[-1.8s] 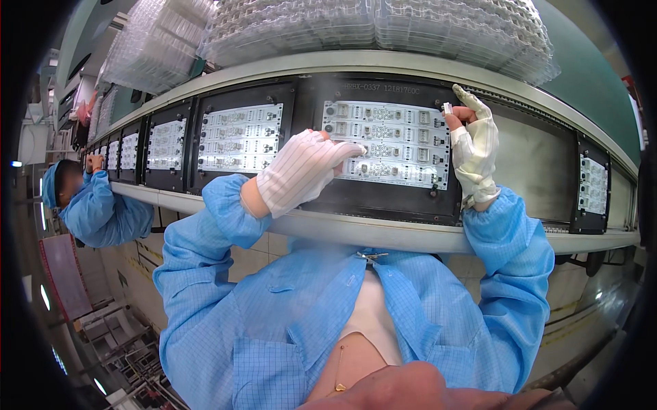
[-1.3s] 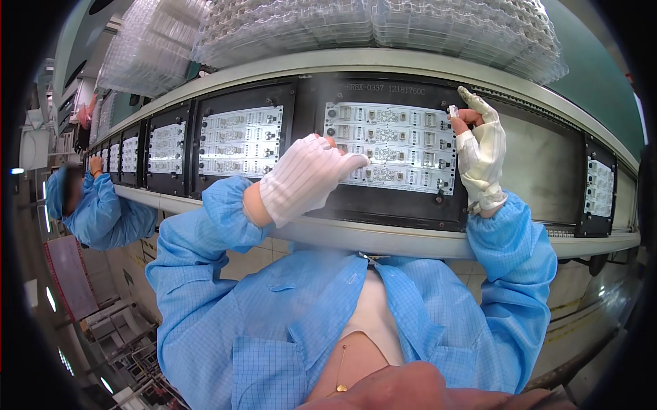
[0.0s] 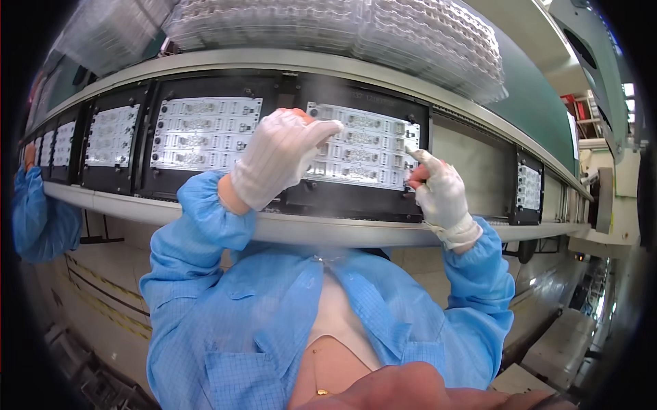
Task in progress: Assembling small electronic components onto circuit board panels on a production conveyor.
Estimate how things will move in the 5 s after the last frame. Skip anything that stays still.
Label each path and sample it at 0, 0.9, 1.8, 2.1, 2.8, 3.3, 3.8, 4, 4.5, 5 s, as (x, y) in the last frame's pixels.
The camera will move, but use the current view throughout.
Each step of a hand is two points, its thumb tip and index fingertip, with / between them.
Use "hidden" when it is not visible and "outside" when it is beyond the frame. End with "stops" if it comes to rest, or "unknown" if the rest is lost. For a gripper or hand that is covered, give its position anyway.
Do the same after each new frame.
left hand: (318, 143)/(339, 127) (304, 152)/(327, 132) (331, 129)/(344, 115) (330, 145)/(347, 133) (330, 161)/(356, 152) (331, 167)/(362, 161) (353, 192)/(378, 176) (351, 202)/(367, 192) (121, 238)/(117, 236) (135, 208)/(129, 212)
right hand: (419, 183)/(412, 150) (407, 184)/(386, 156) (389, 137)/(380, 118) (397, 143)/(385, 119) (402, 171)/(389, 152) (406, 188)/(395, 172) (456, 170)/(441, 148) (465, 144)/(450, 118) (497, 134)/(498, 119) (465, 75)/(465, 62)

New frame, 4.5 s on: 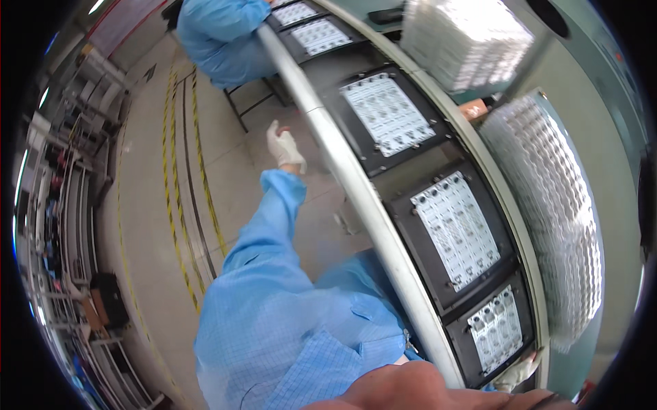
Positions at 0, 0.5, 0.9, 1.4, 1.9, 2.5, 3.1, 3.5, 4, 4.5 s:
left hand: (282, 127)/(280, 120) (299, 124)/(289, 118) (311, 111)/(300, 100) (304, 108)/(291, 97) (284, 117)/(277, 113) (480, 256)/(503, 262) (512, 259)/(531, 266) (513, 250)/(529, 258) (508, 257)/(523, 263) (510, 248)/(524, 257)
right hand: (531, 357)/(539, 350) (555, 309)/(561, 302) (561, 306)/(566, 299) (542, 327)/(546, 320) (523, 350)/(525, 343) (516, 351)/(508, 340) (542, 293)/(560, 280) (548, 279)/(561, 258) (522, 295)/(533, 273) (527, 303)/(549, 283)

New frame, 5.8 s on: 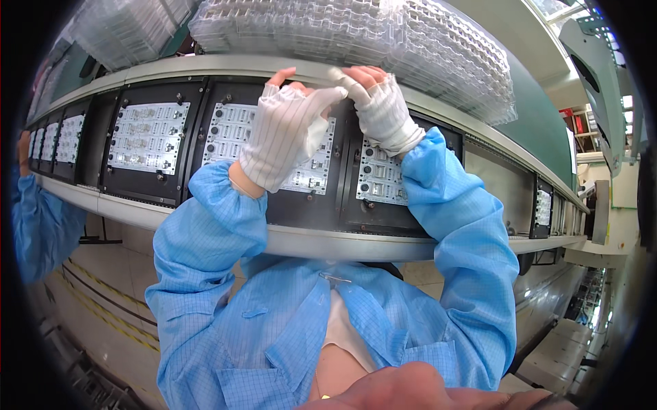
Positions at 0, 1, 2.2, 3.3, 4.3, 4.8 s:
black carrier with white circuit board panel: (395, 172) (387, 162) (465, 180) hidden hidden (510, 185)
small metal connector: hidden hidden hidden hidden (424, 73) (421, 132)
left hand: (322, 108)/(342, 94) (333, 153)/(337, 149) (393, 236)/(414, 214) (239, 37)/(263, 9) (311, 124)/(330, 113) (315, 125)/(348, 110)
right hand: (360, 93)/(331, 73) (448, 170)/(465, 146) (503, 197)/(515, 173) (445, 37)/(441, 15) (439, 80)/(429, 45) (436, 139)/(425, 106)

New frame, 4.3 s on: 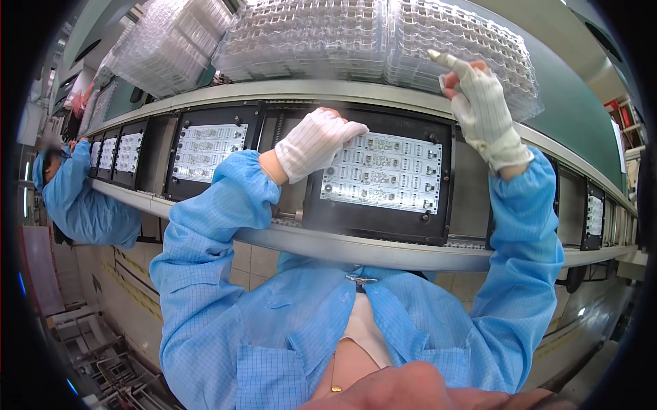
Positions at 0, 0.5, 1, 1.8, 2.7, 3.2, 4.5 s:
small metal connector: (442, 82) (448, 142) hidden hidden hidden hidden hidden
small metal connector: hidden hidden hidden hidden hidden (486, 99) (453, 158)
left hand: (346, 141)/(361, 130) (350, 142)/(378, 126) (358, 141)/(371, 115) (271, 70)/(283, 54) (282, 61)/(306, 38) (368, 157)/(384, 147) (377, 158)/(388, 152)
right hand: (459, 87)/(440, 54) (465, 148)/(448, 116) (443, 157)/(422, 122) (442, 164)/(414, 138) (509, 87)/(503, 65) (500, 108)/(489, 74) (464, 167)/(454, 136)

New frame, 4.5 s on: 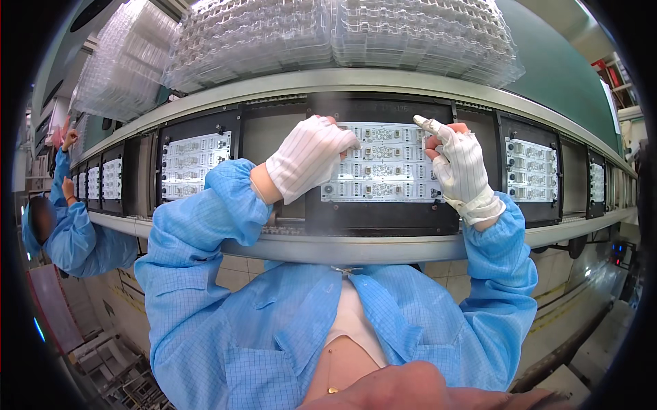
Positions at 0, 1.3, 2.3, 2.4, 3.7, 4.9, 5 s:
left hand: (341, 153)/(351, 145) (336, 158)/(345, 151) (194, 78)/(202, 47) (206, 93)/(217, 57) (304, 174)/(320, 156) (319, 178)/(337, 162) (321, 179)/(339, 162)
right hand: (438, 152)/(422, 120) (422, 153)/(395, 129) (469, 101)/(458, 66) (493, 77)/(485, 44) (439, 137)/(421, 100) (415, 177)/(393, 143) (415, 177)/(390, 147)

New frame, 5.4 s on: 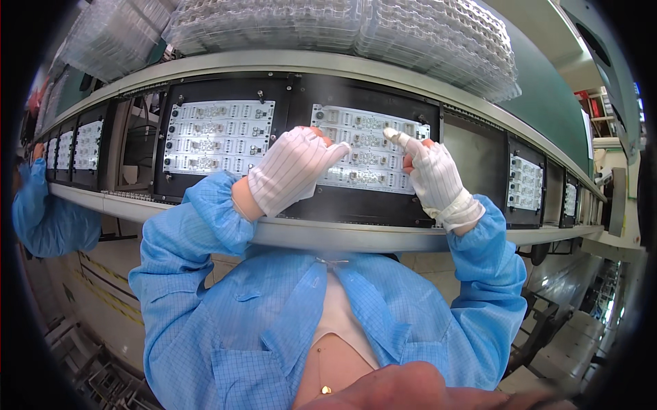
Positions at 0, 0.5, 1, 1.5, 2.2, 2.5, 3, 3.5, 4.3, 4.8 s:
small metal connector: hidden hidden hidden hidden (449, 135) (433, 156) (429, 154) stops
left hand: (322, 158)/(341, 148) (224, 12)/outside (219, 6)/outside (329, 169)/(355, 153) (335, 172)/(360, 157) (337, 174)/(362, 162) (340, 176)/(359, 161) (318, 209)/(338, 200) (314, 211)/(333, 201) (311, 207)/(328, 201)
right hand: (417, 167)/(390, 136) (432, 189)/(422, 162) (517, 92)/(518, 65) (521, 82)/(524, 61) (456, 144)/(454, 108) (437, 164)/(435, 127) (427, 187)/(415, 151) (433, 188)/(414, 156) (437, 194)/(412, 166) (432, 195)/(416, 163)

